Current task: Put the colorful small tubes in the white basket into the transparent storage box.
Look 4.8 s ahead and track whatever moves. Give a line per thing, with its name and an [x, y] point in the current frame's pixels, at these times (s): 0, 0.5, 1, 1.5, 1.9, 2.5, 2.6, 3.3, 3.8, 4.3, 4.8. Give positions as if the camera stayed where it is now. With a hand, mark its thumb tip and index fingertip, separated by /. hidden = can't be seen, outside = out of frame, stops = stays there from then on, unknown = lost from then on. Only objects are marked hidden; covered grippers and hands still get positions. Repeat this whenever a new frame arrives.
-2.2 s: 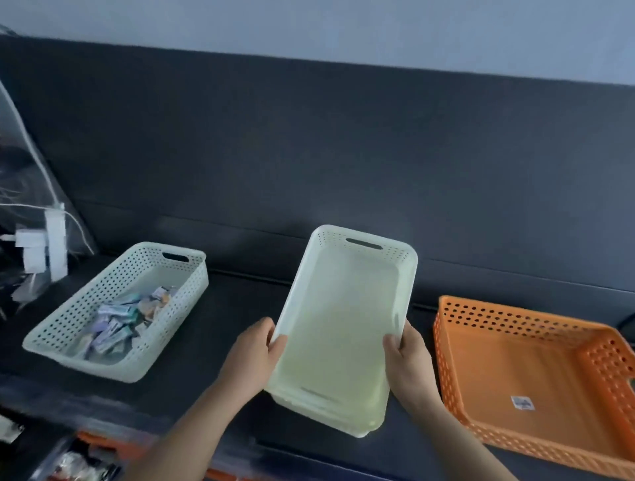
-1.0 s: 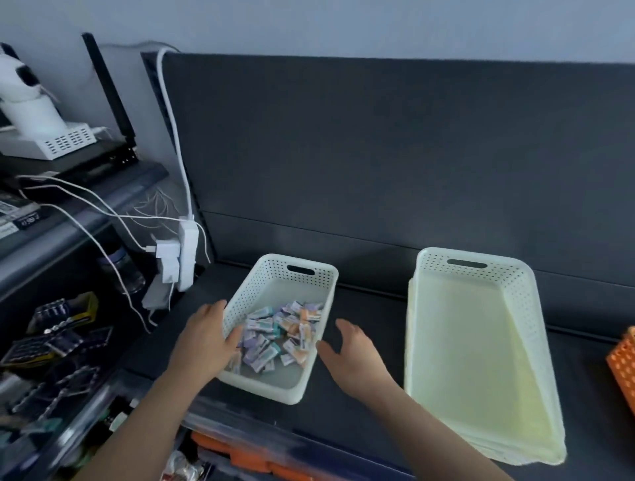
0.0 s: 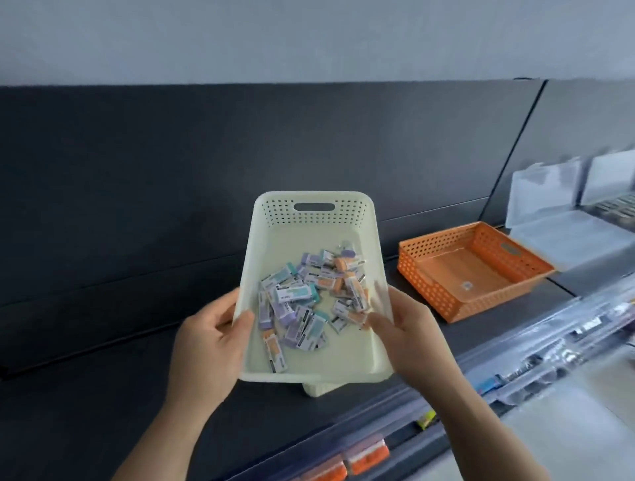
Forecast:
white basket of tubes: [314, 288] [601, 286] outside [589, 235] [543, 244] [537, 255] stops
orange-capped tube: hidden hidden hidden hidden hidden hidden hidden hidden [520, 245] [516, 243] [541, 220]
teal-capped tube: hidden hidden hidden hidden hidden hidden hidden [516, 246] [514, 245] [510, 250] [529, 226]
teal-capped tube: hidden hidden hidden hidden hidden hidden hidden [529, 230] [529, 241] [546, 231] [564, 220]
left hand: [252, 310]/[263, 287] [528, 294]/[539, 281] [585, 266]/[579, 253] [552, 248]/[562, 239] [525, 253]/[526, 253] [536, 258]/[517, 253] [530, 263]/[514, 260] [526, 254]/[518, 249] [522, 247]/[518, 243] [515, 245]/[512, 242] [537, 223]/[533, 215]
right hand: [370, 312]/[354, 299] outside outside [629, 238]/[616, 226] [578, 245]/[570, 242] [560, 236]/[545, 229] [551, 231]/[538, 226] [522, 224]/[518, 223] [518, 235]/[510, 236] [513, 270]/[505, 268] [550, 219]/[551, 219]

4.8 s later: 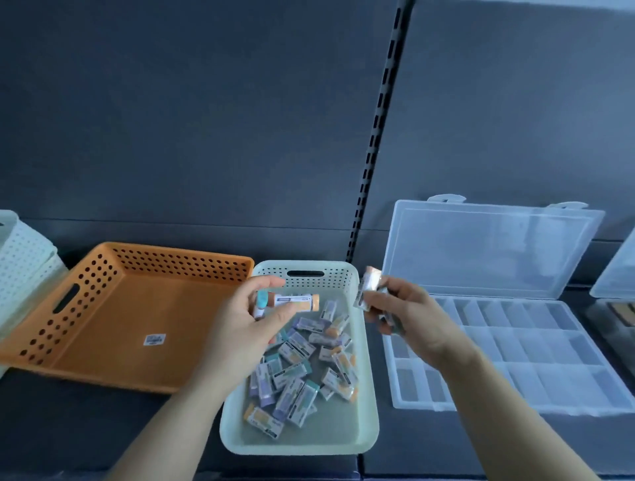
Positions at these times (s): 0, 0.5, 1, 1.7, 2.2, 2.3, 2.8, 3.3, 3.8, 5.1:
orange-capped tube: [296, 301] [407, 298] [428, 307] [402, 284] [400, 314] stops
orange-capped tube: [368, 288] [458, 302] [447, 293] [421, 313] stops
teal-capped tube: [260, 303] [387, 286] [411, 299] [381, 284] [400, 298] [399, 296] [398, 299] [425, 288] [458, 299] [450, 316]
teal-capped tube: [387, 312] [493, 303] [483, 290] [438, 301] [473, 290] [477, 291] [482, 306] [501, 296] [507, 302] [473, 315]
left hand: [293, 303]/[291, 286] [405, 296]/[405, 293] [437, 307]/[428, 298] [405, 278]/[405, 269] [404, 298]/[403, 302] [399, 299]/[401, 301] [400, 302]/[399, 293] [432, 284]/[436, 280] [460, 298]/[464, 294] [434, 305]/[421, 299]
right hand: [362, 300]/[364, 301] [471, 290]/[469, 287] [463, 283]/[455, 283] [426, 301]/[421, 303] [451, 291]/[450, 287] [459, 292]/[453, 285] [473, 300]/[466, 285] [494, 298]/[488, 290] [514, 304]/[501, 290] [471, 303]/[459, 286]

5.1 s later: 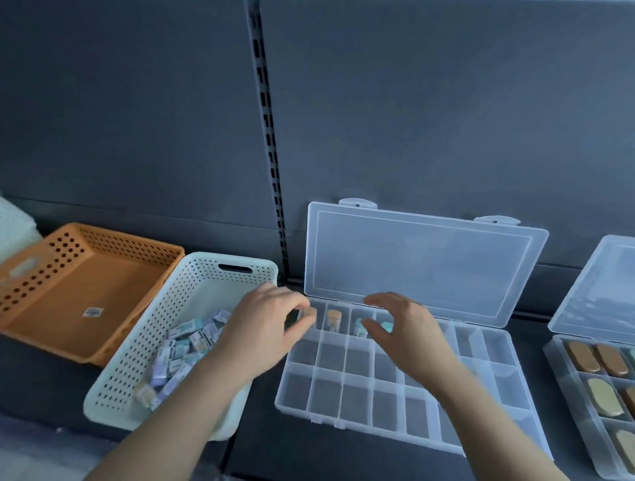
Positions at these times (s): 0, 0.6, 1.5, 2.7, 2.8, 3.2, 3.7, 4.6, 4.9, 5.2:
teal-capped tube: hidden hidden [119, 334] [329, 306] [373, 310] [411, 334] stops
purple-capped tube: hidden hidden [212, 320] [398, 316] [435, 316] [473, 325] [439, 338] hidden hidden hidden
teal-capped tube: hidden hidden hidden [293, 295] [340, 298] [361, 303] [384, 308] [472, 334] [467, 341] [467, 340]
purple-capped tube: hidden hidden hidden [430, 315] [473, 317] [515, 326] [454, 331] [530, 334] [519, 336] [496, 342]
left hand: [315, 311]/[310, 305] [195, 327]/[203, 321] [135, 308]/[151, 300] [322, 302]/[322, 297] [370, 307]/[368, 303] [417, 328]/[414, 322] [414, 312]/[405, 295] [481, 335]/[479, 325] [478, 342]/[477, 329] [477, 342]/[475, 321]
right hand: [365, 314]/[361, 296] [235, 307]/[228, 296] [202, 333]/[204, 327] [404, 308]/[404, 317] [444, 308]/[444, 316] [488, 319]/[488, 323] [441, 329]/[446, 337] [541, 319]/[532, 317] [530, 329]/[528, 328] [502, 336]/[497, 329]

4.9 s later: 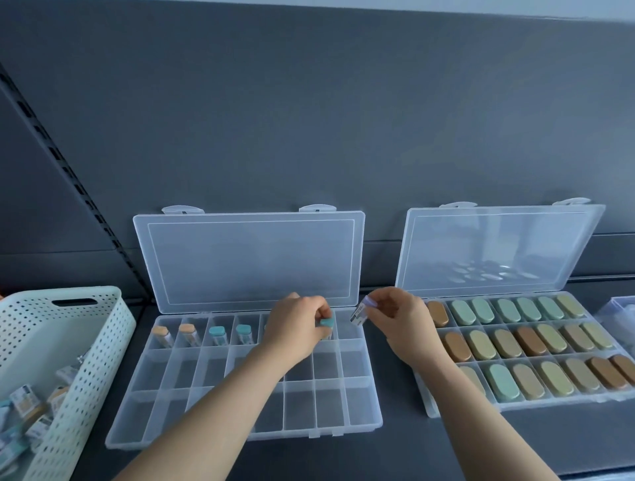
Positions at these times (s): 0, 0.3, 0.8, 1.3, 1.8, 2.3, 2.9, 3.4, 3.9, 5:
purple-capped tube: [363, 310] [349, 321] [352, 327] stops
teal-capped tube: hidden hidden hidden hidden hidden hidden hidden outside outside [151, 374]
teal-capped tube: hidden hidden hidden hidden hidden hidden hidden [9, 462] [19, 385] [170, 367]
orange-capped tube: hidden hidden hidden hidden outside outside outside outside outside [152, 359]
purple-capped tube: hidden hidden hidden hidden hidden hidden outside outside [17, 358] [175, 346]
left hand: [332, 325]/[330, 312] [330, 325]/[328, 305] [298, 319]/[291, 308] [29, 388]/[34, 357] outside outside outside outside outside [153, 370]/[163, 348]
right hand: [367, 303]/[367, 302] [350, 314]/[348, 308] [335, 314]/[331, 296] [139, 341]/[131, 330] [16, 390]/[10, 378] outside [17, 386]/outside outside/[21, 428] [18, 380]/[41, 368] [184, 361]/[179, 361]

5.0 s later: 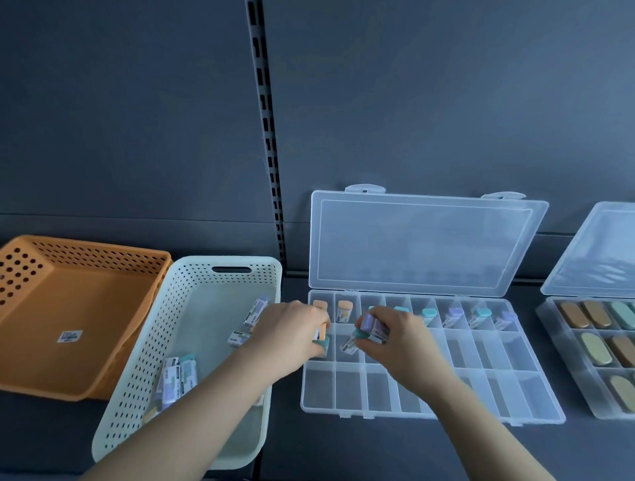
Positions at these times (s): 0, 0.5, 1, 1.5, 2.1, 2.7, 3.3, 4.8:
orange-capped tube: [321, 331] [290, 328] [378, 321] [383, 346] stops
purple-capped tube: [371, 325] [362, 334] [437, 326] [436, 333] [407, 351] stops
orange-capped tube: hidden hidden hidden hidden hidden hidden [235, 358] [122, 376]
left hand: [327, 342]/[327, 322] [305, 300]/[318, 308] [387, 327]/[388, 323] [393, 338]/[392, 332] [388, 337]/[380, 317] [257, 339]/[255, 314] [236, 380]/[238, 351] [151, 373]/[155, 361]
right hand: [360, 337]/[368, 338] [348, 348]/[356, 342] [437, 313]/[426, 313] [435, 328]/[437, 318] [404, 343]/[401, 341] [306, 321]/[296, 309] [263, 334]/[263, 337] [216, 340]/[200, 352]

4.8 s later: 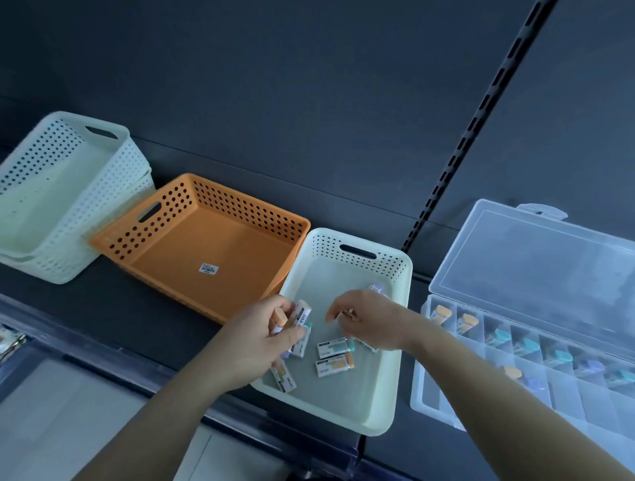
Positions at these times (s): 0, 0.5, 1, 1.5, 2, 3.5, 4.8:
orange-capped tube: [298, 316] [297, 329] [377, 331] [605, 385] [576, 397] hidden [574, 400]
orange-capped tube: [335, 365] [332, 367] [421, 311] outside outside hidden [628, 422]
orange-capped tube: [279, 318] [272, 324] [342, 324] [564, 361] hidden outside outside
purple-capped tube: [349, 315] [395, 319] [461, 324] outside outside outside outside
left hand: [304, 324]/[305, 315] [304, 332]/[303, 318] [387, 324]/[384, 309] [589, 385]/[589, 371] [559, 386]/[569, 388] outside [612, 405]/[616, 379]
right hand: [345, 313]/[325, 319] [335, 358]/[326, 349] [428, 313]/[423, 324] outside outside outside outside

